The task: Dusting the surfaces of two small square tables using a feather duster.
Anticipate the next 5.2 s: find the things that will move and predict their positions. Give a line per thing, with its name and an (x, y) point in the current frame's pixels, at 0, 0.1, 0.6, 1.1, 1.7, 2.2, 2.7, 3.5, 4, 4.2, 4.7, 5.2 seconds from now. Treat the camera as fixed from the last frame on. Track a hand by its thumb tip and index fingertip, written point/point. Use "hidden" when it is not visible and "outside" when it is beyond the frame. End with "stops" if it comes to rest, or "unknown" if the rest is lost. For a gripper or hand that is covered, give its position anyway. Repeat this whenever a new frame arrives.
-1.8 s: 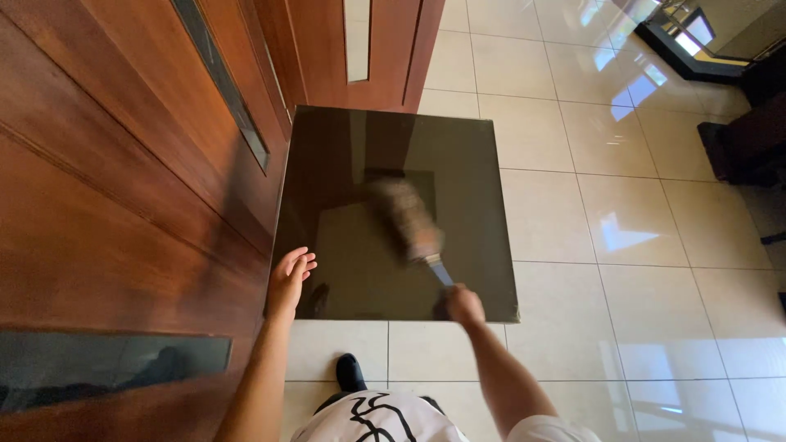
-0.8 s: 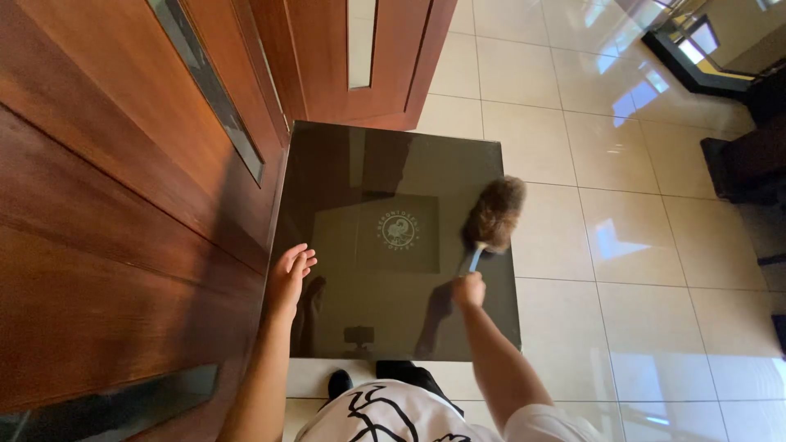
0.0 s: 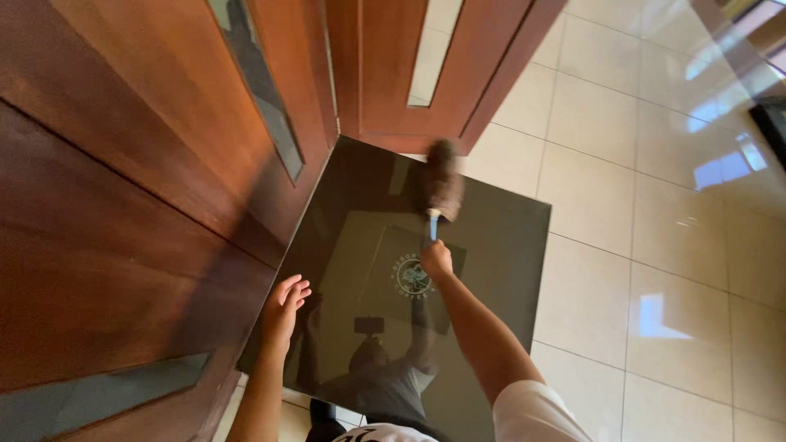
brown feather duster with blue handle: (440, 192) (382, 190) (378, 173) (469, 211) (387, 316) (417, 306) (496, 353) (468, 345) (493, 397) (486, 396) (491, 403) (325, 368)
left hand: (297, 281)/(301, 274) (294, 283)/(299, 275) (293, 287)/(297, 278) (312, 276)/(318, 267) (336, 281)/(344, 271) (334, 294)/(344, 285) (330, 311)/(340, 302) (341, 341)/(351, 329) (381, 386)/(388, 372) (393, 405)/(400, 390) (377, 426)/(383, 408) (328, 429)/(335, 408)
right hand: (429, 250)/(431, 250) (416, 253)/(417, 252) (406, 242)/(407, 239) (469, 270)/(463, 274) (444, 356)/(436, 355) (440, 391)/(437, 392) (455, 409)/(450, 416) (452, 423)/(447, 431) outside outside outside outside

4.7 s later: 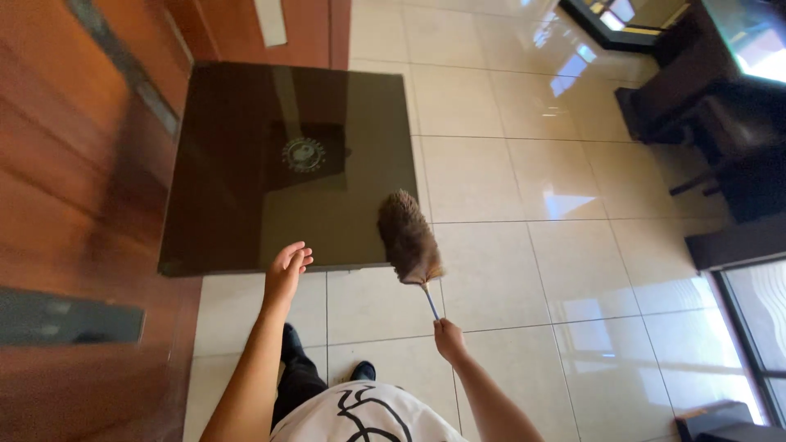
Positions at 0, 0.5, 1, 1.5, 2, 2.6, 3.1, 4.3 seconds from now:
brown feather duster with blue handle: (413, 248) (252, 250) (412, 205) (272, 268) (356, 187) (388, 170) (365, 152) (277, 200)
left hand: (301, 252)/(305, 244) (255, 260)/(259, 249) (269, 245)/(273, 236) (263, 207)/(270, 200) (229, 182)/(236, 175) (225, 169)/(234, 165) (240, 146)/(247, 143) (219, 146)/(223, 147)
right hand: (433, 319)/(435, 328) (321, 300)/(324, 303) (409, 272)/(408, 273) (350, 280)/(350, 279) (371, 252)/(370, 252) (382, 229)/(381, 232) (385, 215)/(381, 215) (335, 184)/(331, 188)

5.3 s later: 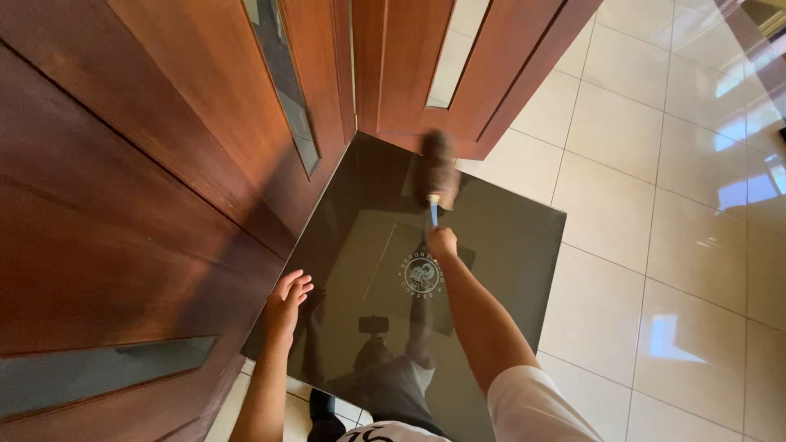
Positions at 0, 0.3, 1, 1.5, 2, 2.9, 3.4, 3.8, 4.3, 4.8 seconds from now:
brown feather duster with blue handle: (436, 178) (332, 287) (359, 340) (496, 293) (493, 339) (426, 347) (490, 382) (453, 404) (408, 389) (442, 374)
left hand: (297, 279)/(302, 271) (303, 275)/(308, 267) (345, 273)/(352, 264) (350, 282)/(359, 273) (337, 298)/(348, 289) (341, 348)/(352, 336) (390, 407)/(399, 392) (388, 428)/(396, 409) (391, 441)/(399, 421) (371, 415)/(379, 397)
right hand: (431, 231)/(431, 233) (411, 283)/(411, 287) (433, 357)/(429, 358) (472, 366)/(464, 370) (465, 410)/(458, 418) outside outside outside outside outside

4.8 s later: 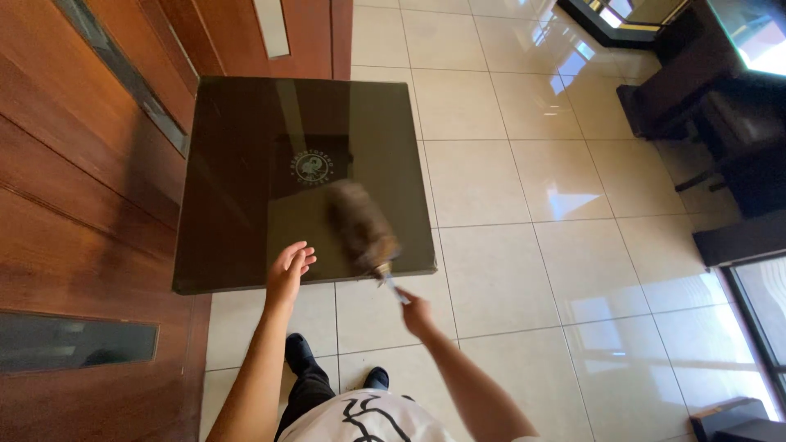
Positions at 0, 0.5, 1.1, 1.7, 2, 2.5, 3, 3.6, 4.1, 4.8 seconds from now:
brown feather duster with blue handle: (366, 236) (420, 203) (341, 211) (440, 252) (431, 217) (434, 222) (418, 165) (414, 105) (299, 82) (410, 88)
left hand: (301, 253)/(306, 244) (245, 225)/(252, 216) (219, 192)/(229, 186) (250, 174)/(260, 170) (257, 167)/(267, 164) (273, 148)/(279, 146) (291, 128)/(296, 127) (261, 137)/(265, 137) (215, 164)/(219, 164) (245, 156)/(249, 153)
right hand: (404, 303)/(398, 289) (426, 269)/(424, 252) (383, 267)/(377, 254) (464, 298)/(459, 290) (460, 227)/(461, 231) (465, 214)/(467, 219) (443, 175)/(442, 180) (421, 122)/(423, 123) (321, 100)/(320, 95) (422, 100)/(432, 102)

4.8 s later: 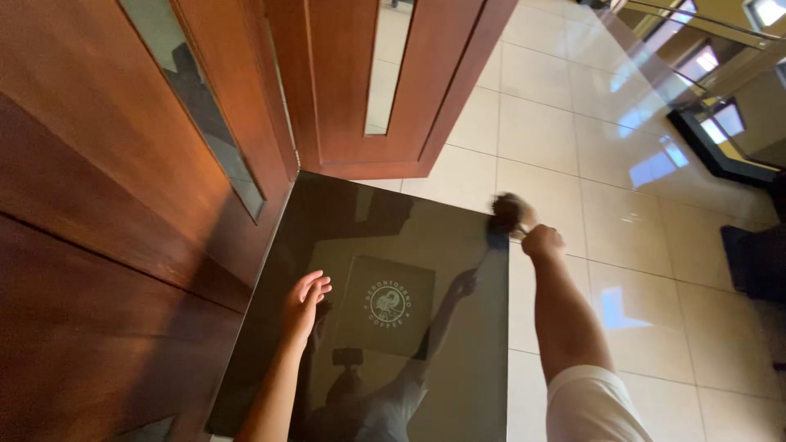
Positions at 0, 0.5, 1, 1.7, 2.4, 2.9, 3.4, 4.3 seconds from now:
brown feather duster with blue handle: (512, 217) (448, 203) (327, 185) (276, 275) (292, 229) (222, 389) outside outside
left hand: (316, 282)/(321, 273) (289, 292)/(296, 282) (230, 307)/(236, 295) (199, 312)/(207, 297) (194, 332)/(204, 317) (205, 331)/(215, 317) (234, 339)/(245, 324) (304, 394)/(312, 376)
right hand: (524, 236)/(534, 239) (462, 231)/(468, 232) (347, 231)/(352, 227) (325, 259)/(323, 257) (328, 256)/(333, 251) (289, 366)/(276, 367) (375, 414)/(369, 416) outside

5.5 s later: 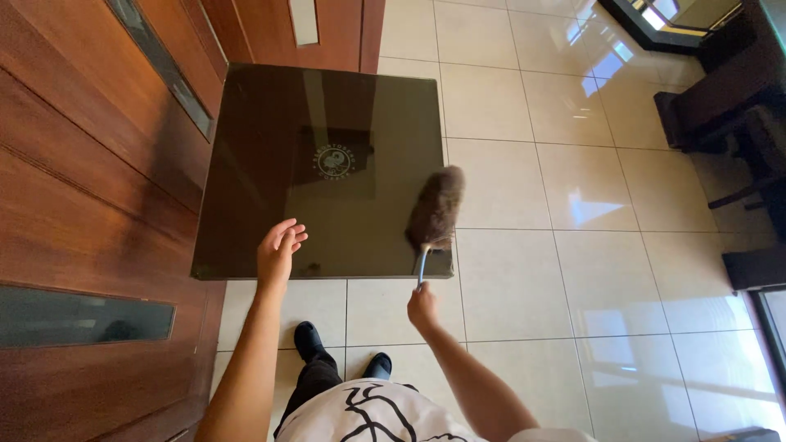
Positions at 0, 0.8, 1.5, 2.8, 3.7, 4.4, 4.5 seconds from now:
brown feather duster with blue handle: (434, 219) (357, 195) (386, 173) (420, 137) (304, 110) (278, 141) (299, 153)
left hand: (290, 229)/(296, 220) (238, 187)/(246, 181) (208, 169)/(219, 163) (232, 146)/(240, 142) (217, 143)/(223, 142) (211, 145)/(216, 144) (220, 142)/(226, 141)
right hand: (417, 288)/(421, 286) (383, 274)/(381, 276) (385, 246)/(385, 247) (414, 197)/(414, 198) (352, 167)/(352, 165) (353, 157)/(353, 154) (377, 165)/(376, 162)

